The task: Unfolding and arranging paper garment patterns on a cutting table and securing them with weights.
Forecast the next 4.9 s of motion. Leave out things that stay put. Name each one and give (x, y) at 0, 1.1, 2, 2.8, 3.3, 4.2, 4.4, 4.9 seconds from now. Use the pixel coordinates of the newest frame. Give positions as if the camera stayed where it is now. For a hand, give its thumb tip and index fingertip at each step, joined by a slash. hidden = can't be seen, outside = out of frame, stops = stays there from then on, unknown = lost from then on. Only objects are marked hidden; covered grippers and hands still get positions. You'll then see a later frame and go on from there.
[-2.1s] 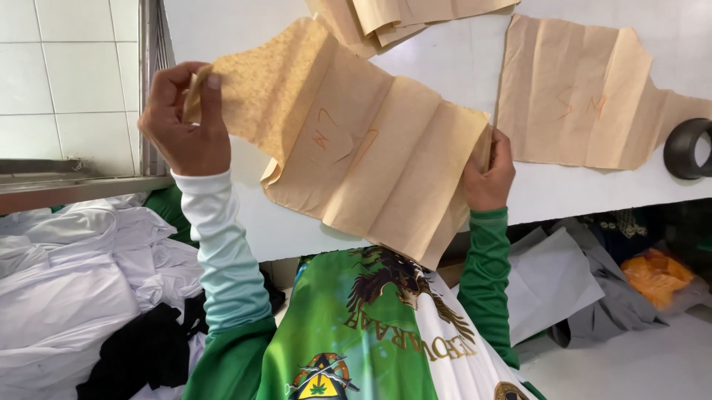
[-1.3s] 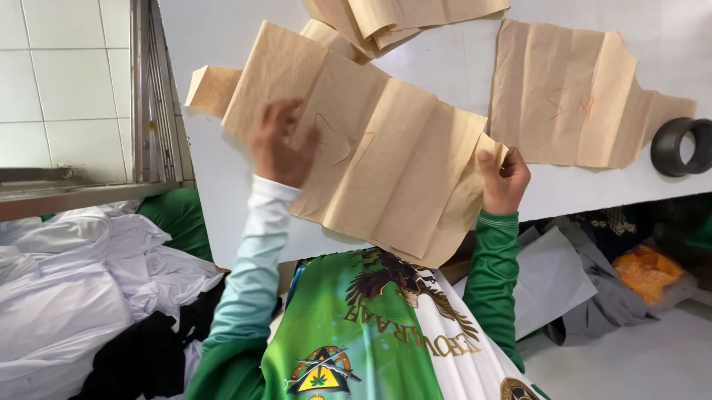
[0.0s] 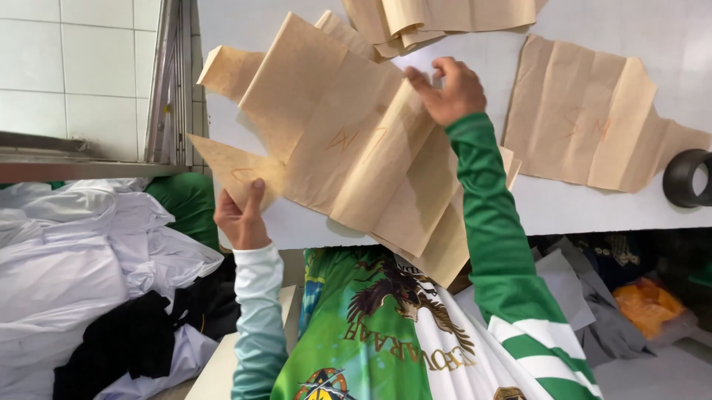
large brown paper bodice pattern marked LM: (339, 133) (408, 36) (425, 97) (333, 138) (342, 134) (364, 142) (378, 143) (391, 146)
small triangular brown paper pattern: (243, 172) (251, 164) hidden (201, 121) (192, 83) (215, 71) (219, 60) (252, 77)
left hand: (259, 179)/(252, 178) (251, 169)/(236, 155) (343, 186)/(358, 149) (211, 133)/(207, 134) (208, 99)/(199, 114) (232, 86)/(223, 98) (232, 77)/(228, 87) (272, 100)/(264, 91)
right hand: (410, 73)/(433, 71) (611, 48)/(624, 40) (491, 200)/(548, 170) (468, 205)/(472, 195) (458, 197)/(477, 209) (480, 199)/(493, 201) (508, 200)/(518, 192) (522, 195)/(527, 196)

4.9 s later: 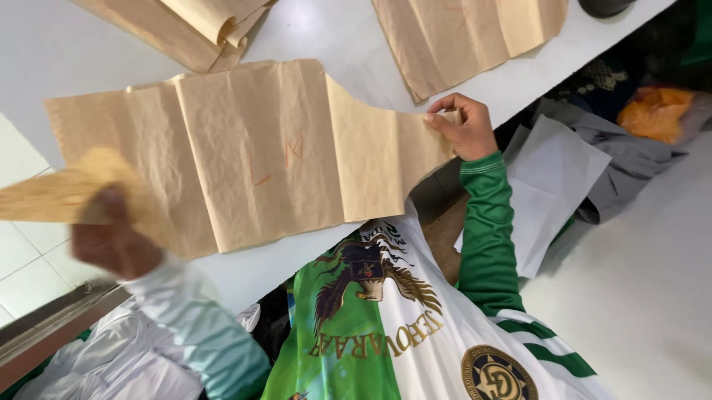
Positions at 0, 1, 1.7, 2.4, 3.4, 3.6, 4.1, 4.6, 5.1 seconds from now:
large brown paper bodice pattern marked LM: (261, 158) (277, 148) (277, 148) (270, 152) (283, 159) stops
small triangular brown paper pattern: (72, 191) (404, 156) (366, 74) stops
brown paper bodice pattern marked SM: (467, 33) (467, 33) (467, 33) (467, 33) (467, 33) outside outside outside outside
black metal ring weight: (606, 4) (606, 4) (606, 4) (606, 4) (606, 4) (606, 4) (606, 4) outside outside
left hand: (113, 196)/(107, 189) (407, 146)/(417, 136) (370, 96)/(364, 65) (432, 146)/(452, 131) (453, 142)/(463, 115) (462, 138)/(465, 110) (495, 119)/(493, 90) outside outside
right hand: (426, 115)/(433, 112) (469, 113)/(469, 106) (435, 138)/(460, 117) (477, 167)/(479, 162) (501, 65)/(491, 58) (458, 57)/(446, 36) (500, 51)/(498, 16) (606, 8)/outside outside

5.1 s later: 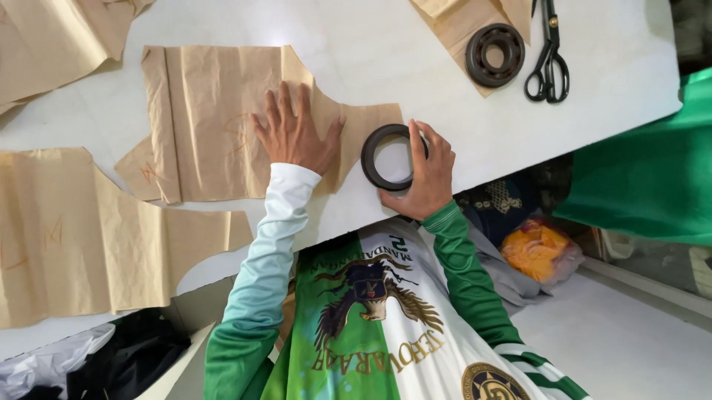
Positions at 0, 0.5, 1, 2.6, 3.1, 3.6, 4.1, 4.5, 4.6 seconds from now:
large brown paper bodice pattern marked LM: (50, 236) (50, 236) (50, 236) (50, 236) (50, 236) (50, 236) (97, 219) (165, 202) (168, 198)
brown paper bodice pattern marked SM: (239, 124) (241, 88) (262, 42) hidden (310, 55) stops
black metal ring weight: (395, 158) (394, 145) (388, 115) (370, 89) (359, 84) stops
left hand: (342, 120)/(304, 86) (336, 92)/(306, 59) (333, 40)/(315, 1) unknown
right hand: (378, 187)/(410, 118) (373, 169)/(406, 113) (360, 131)/(408, 83) (343, 116)/(382, 64) (392, 143)/(439, 98) (378, 141)/(383, 132) (354, 168)/(351, 168) (394, 144)/(395, 138) (389, 137)/(398, 117)

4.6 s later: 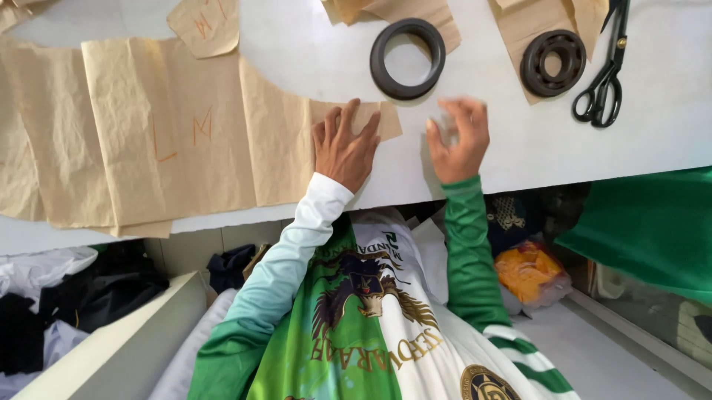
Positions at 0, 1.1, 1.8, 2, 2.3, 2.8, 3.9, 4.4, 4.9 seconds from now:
large brown paper bodice pattern marked LM: (180, 133) (205, 126) stops
long tapered brown paper pattern marked LM: (17, 139) (17, 139) (17, 139) (17, 139) (17, 139) (17, 139) outside outside outside
left hand: (373, 138)/(375, 117) (386, 135)/(386, 110) (394, 118)/(381, 94) (395, 117)/(378, 88) (393, 117)/(374, 85) (247, 142)/(220, 131) outside outside outside
right hand: (426, 121)/(441, 102) (401, 92)/(412, 14) (401, 95)/(413, 15) (401, 95)/(412, 15) (400, 96)/(410, 16) (414, 92)/(426, 56) (358, 158)/(363, 160) (141, 283)/(143, 264) (27, 300)/(33, 284)

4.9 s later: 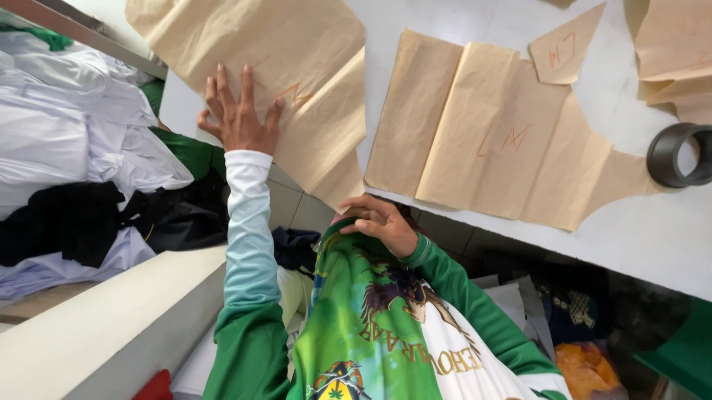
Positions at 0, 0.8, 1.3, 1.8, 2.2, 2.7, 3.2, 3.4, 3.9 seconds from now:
long tapered brown paper pattern marked LM: (278, 89) (367, 109) (334, 104) (346, 90) (339, 91) stops
left hand: (283, 92)/(250, 64) (286, 69)/(256, 43) (272, 81)/(226, 45) (253, 59)/(247, 36) (267, 38)/(256, 19) (463, 201)/(473, 202) (427, 306)/(428, 282) (423, 309)/(421, 284) (410, 259)/(406, 242)
right hand: (354, 219)/(344, 205) (519, 185)/(527, 177) (490, 186)/(493, 177) (530, 164)/(531, 155) (572, 234)/(565, 228) (561, 271)/(537, 254) (475, 225)/(466, 224) (481, 220)/(480, 220) (485, 273)/(484, 278)

